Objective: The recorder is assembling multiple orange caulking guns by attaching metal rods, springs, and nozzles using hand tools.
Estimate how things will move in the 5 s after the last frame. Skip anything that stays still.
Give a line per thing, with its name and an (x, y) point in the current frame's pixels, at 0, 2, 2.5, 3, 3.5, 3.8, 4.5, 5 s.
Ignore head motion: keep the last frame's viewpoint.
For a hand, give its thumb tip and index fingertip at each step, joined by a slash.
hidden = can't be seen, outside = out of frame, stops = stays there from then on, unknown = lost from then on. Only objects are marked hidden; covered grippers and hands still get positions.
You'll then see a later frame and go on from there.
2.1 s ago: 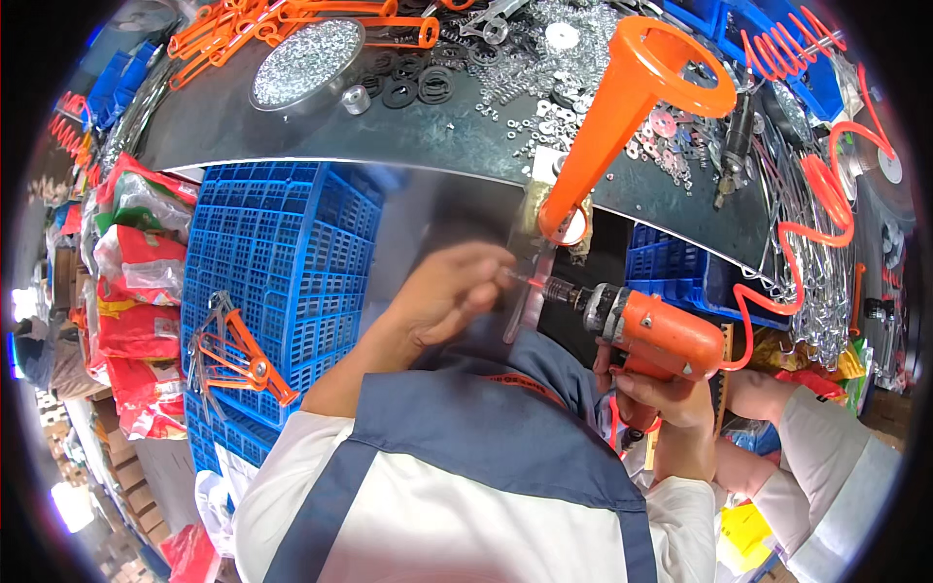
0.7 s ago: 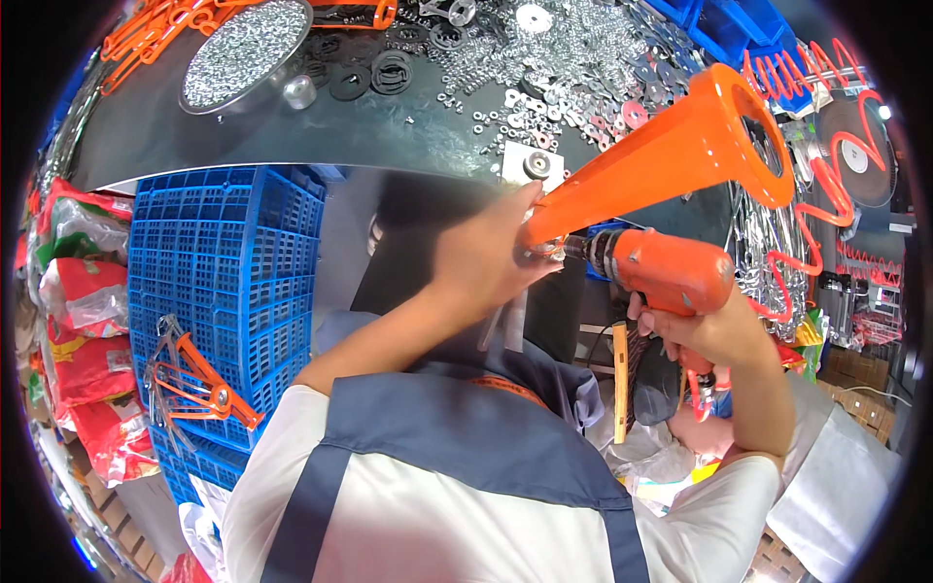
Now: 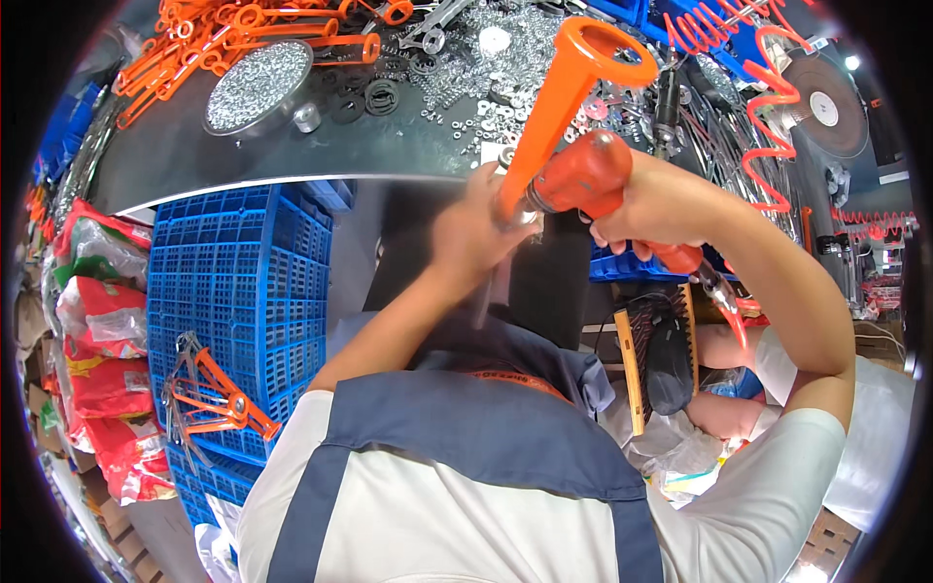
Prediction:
orange caulking gun: (536, 146) (512, 156) (546, 133) (543, 135) (549, 130) (568, 120) (540, 127) (546, 118)
orange pneumatic screwdriver: (590, 178) (685, 194) stops
black pneumatic driver: (668, 102) (668, 102) (668, 102) (668, 102) (667, 114) (691, 120) (787, 104) outside
left hand: (535, 230)/(493, 166) (473, 179)/(518, 174) (531, 176)/(538, 167) (530, 169)/(540, 161) (527, 157)/(532, 146) (516, 154)/(530, 136) (532, 162)/(537, 149) (524, 150)/(545, 152)
right hand: (601, 234)/(575, 196) (520, 166)/(529, 153) (594, 132)/(591, 112) (570, 125)/(587, 89) (653, 121)/(665, 124) (656, 112)/(674, 108) (761, 74)/(774, 64) outside

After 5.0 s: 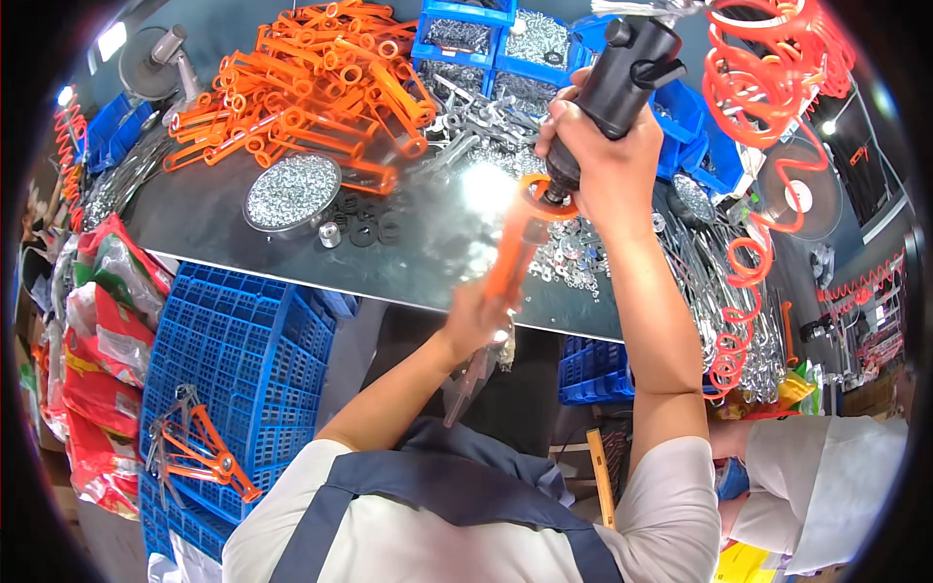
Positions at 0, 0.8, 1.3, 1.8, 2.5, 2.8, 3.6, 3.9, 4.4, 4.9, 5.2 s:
orange caulking gun: (507, 270) (511, 274) (391, 309) (259, 315) (206, 422) (191, 404) stops
black pneumatic driver: (609, 95) (630, 253) (645, 256) stops
silver metal trigger handle: hidden hidden hidden hidden hidden (713, 219) (400, 362) (415, 355) (433, 359) (438, 373) (431, 366)
left hand: (499, 288)/(520, 288) (496, 284)/(509, 283) (324, 271)/(385, 267) (257, 337)/(253, 328) (210, 386)/(206, 366) (259, 351)/(263, 337) (418, 355)/(411, 315) (413, 353)/(407, 302) (434, 337)/(430, 310) (442, 354)/(437, 330) (438, 348)/(433, 329)
right hand: (550, 106)/(570, 81) (606, 259)/(630, 259) (462, 400)/(492, 342) (539, 353)/(526, 344) (663, 208)/(668, 211) (696, 247)/(708, 242) (520, 334)/(526, 316) (485, 263)/(489, 254) (474, 321)/(479, 310) (459, 350)/(463, 341) (453, 351)/(455, 340)

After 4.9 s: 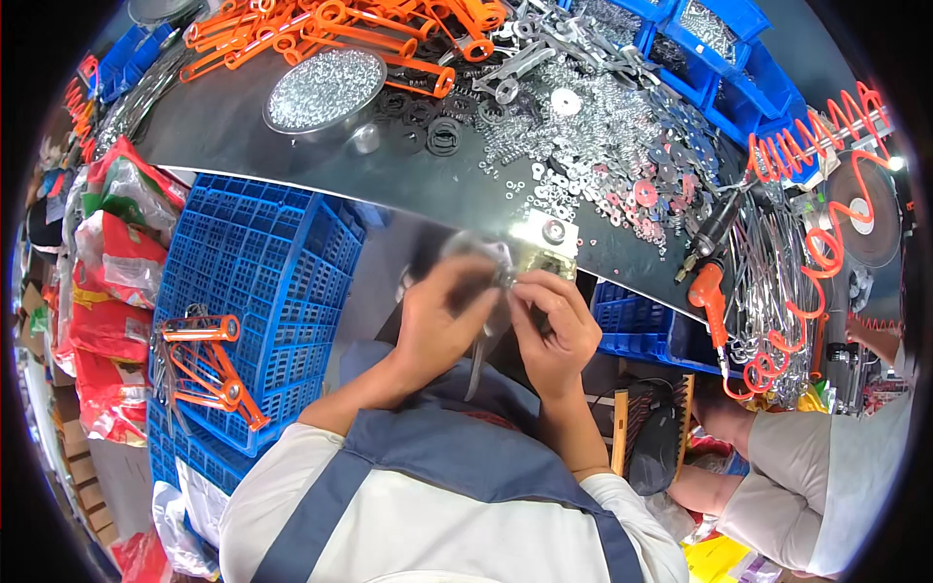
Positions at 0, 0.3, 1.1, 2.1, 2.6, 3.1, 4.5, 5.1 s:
silver metal trigger handle: (484, 318) (477, 307) (424, 283) (467, 336) (505, 327) (446, 284) (399, 221) (494, 162)
metal push rod: hidden hidden hidden hidden hidden hidden (505, 293) (529, 331)
left hand: (491, 295)/(489, 265) (487, 287)/(485, 264) (424, 258)/(422, 246) (488, 288)/(488, 280) (518, 324)/(518, 269) (451, 271)/(454, 223) (451, 258)/(472, 216) (524, 283)/(588, 246)
right hand: (513, 294)/(522, 286) (505, 294)/(511, 282) (634, 177)/(636, 172) (517, 326)/(525, 318) (519, 329)/(524, 317) (729, 294)/(735, 298) (536, 367)/(530, 331) (533, 254)/(551, 223)

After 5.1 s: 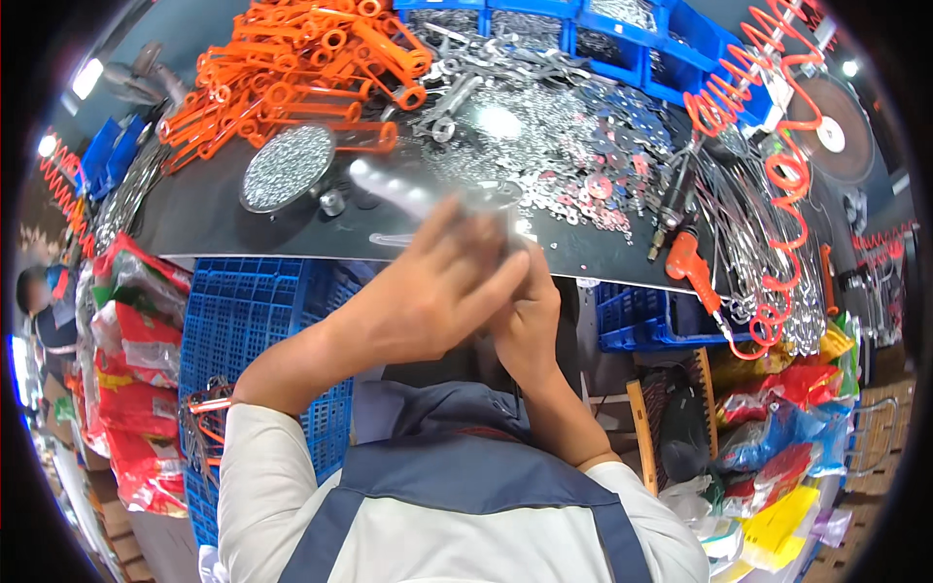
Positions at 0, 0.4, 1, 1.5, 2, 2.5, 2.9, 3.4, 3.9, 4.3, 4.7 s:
silver metal trigger handle: (423, 201) (452, 269) (413, 314) (400, 283) (407, 283) (424, 287) (424, 282) (459, 275) (455, 280) (464, 289) (480, 311)
metal push rod: (501, 344) (520, 369) (507, 356) (494, 344) (504, 351) (514, 354) (515, 359) (533, 359) (530, 353) (531, 362) (536, 370)
left hand: (474, 300)/(517, 252) (418, 243)/(419, 201) (448, 360)/(482, 315) (454, 296)/(475, 244) (460, 290)/(476, 234) (481, 295)/(501, 250) (480, 295)/(501, 244) (516, 290)/(518, 260) (514, 296)/(517, 273) (527, 293)/(521, 269) (519, 330)/(525, 314)
right hand: (478, 272)/(493, 241) (498, 298)/(505, 279) (475, 350)/(480, 330) (557, 206)/(564, 203) (568, 216)/(566, 207) (569, 225)/(583, 216) (598, 225)/(593, 221) (558, 278)/(558, 255) (584, 264)/(588, 244) (542, 286)/(531, 251) (550, 305)/(541, 279)

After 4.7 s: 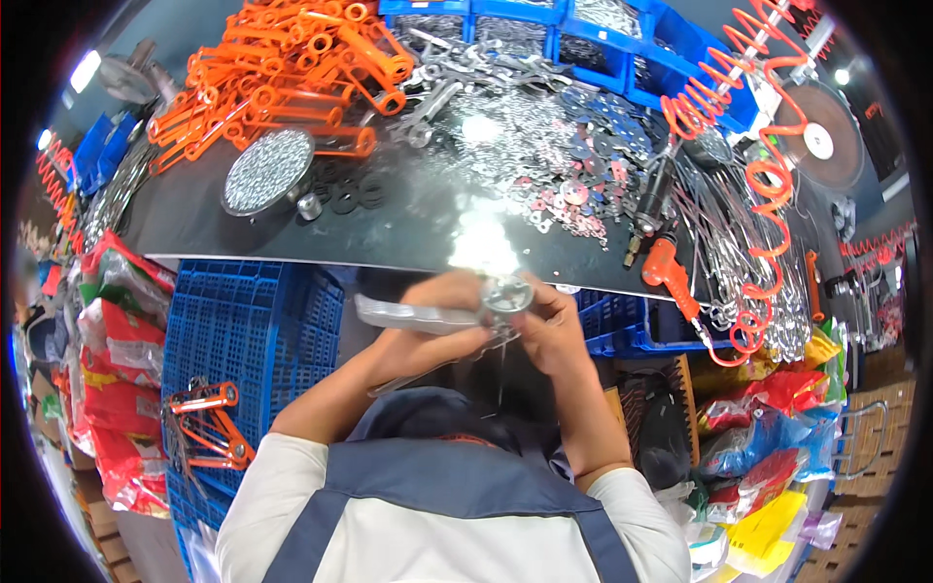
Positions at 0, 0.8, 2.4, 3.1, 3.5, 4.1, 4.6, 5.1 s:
silver metal trigger handle: (445, 316) (435, 325) (480, 340) (475, 330) (477, 339) (477, 338) (472, 349) (472, 349)
orange caulking gun frame: (335, 140) (335, 140) (335, 140) (335, 140) (335, 140) (335, 140) (326, 114) (512, 131)
round metal plunger disc: hidden hidden hidden hidden hidden hidden (555, 203) (530, 175)
left hand: (482, 335)/(489, 320) (477, 338)/(481, 327) (509, 340)/(500, 296) (446, 323)/(455, 284) (473, 322)/(476, 308) (471, 314)/(475, 303) (333, 118)/(327, 125) (483, 270)/(476, 274)
right hand: (516, 311)/(508, 284) (506, 246)/(507, 212) (486, 192)/(492, 194) (532, 277)/(536, 263) (506, 306)/(504, 293) (569, 200)/(582, 194) (557, 206)/(558, 201) (549, 168)/(525, 156)

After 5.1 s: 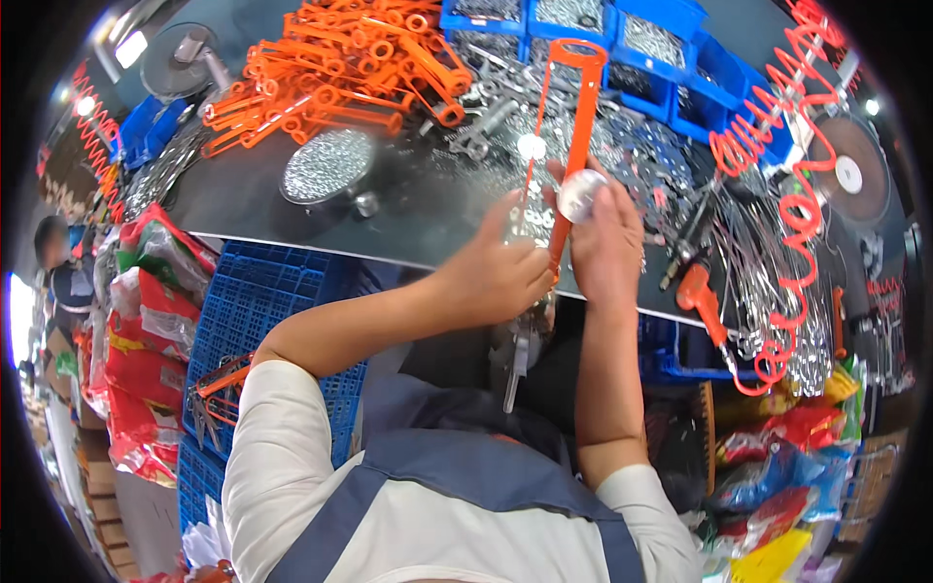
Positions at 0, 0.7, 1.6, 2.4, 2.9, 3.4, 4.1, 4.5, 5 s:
orange pneumatic screwdriver: (697, 293) (697, 293) (697, 293) (697, 293) (698, 300) (704, 308) (630, 365) (631, 368) (631, 299)
orange caulking gun frame: (571, 153) (554, 211) (545, 219) (555, 220) stops
round metal plunger disc: (582, 195) (569, 247) (544, 308) (543, 303) (542, 302) (542, 302) (542, 302) (542, 302) hidden
left hand: (535, 277)/(529, 279) (535, 315)/(536, 278) (522, 323)/(525, 301) (326, 149)/(323, 136) (307, 128)/(312, 128) (367, 195)/(373, 187) (491, 330)/(502, 332) (503, 331)/(512, 350) (525, 332)/(535, 315)
right hand: (602, 189)/(581, 176) (581, 243)/(569, 229) (552, 333)/(546, 318) (553, 327)/(543, 309) (677, 287)/(677, 273) (703, 322)/(715, 309) (606, 410)/(597, 367) (599, 408)/(596, 371) (617, 345)/(611, 307)

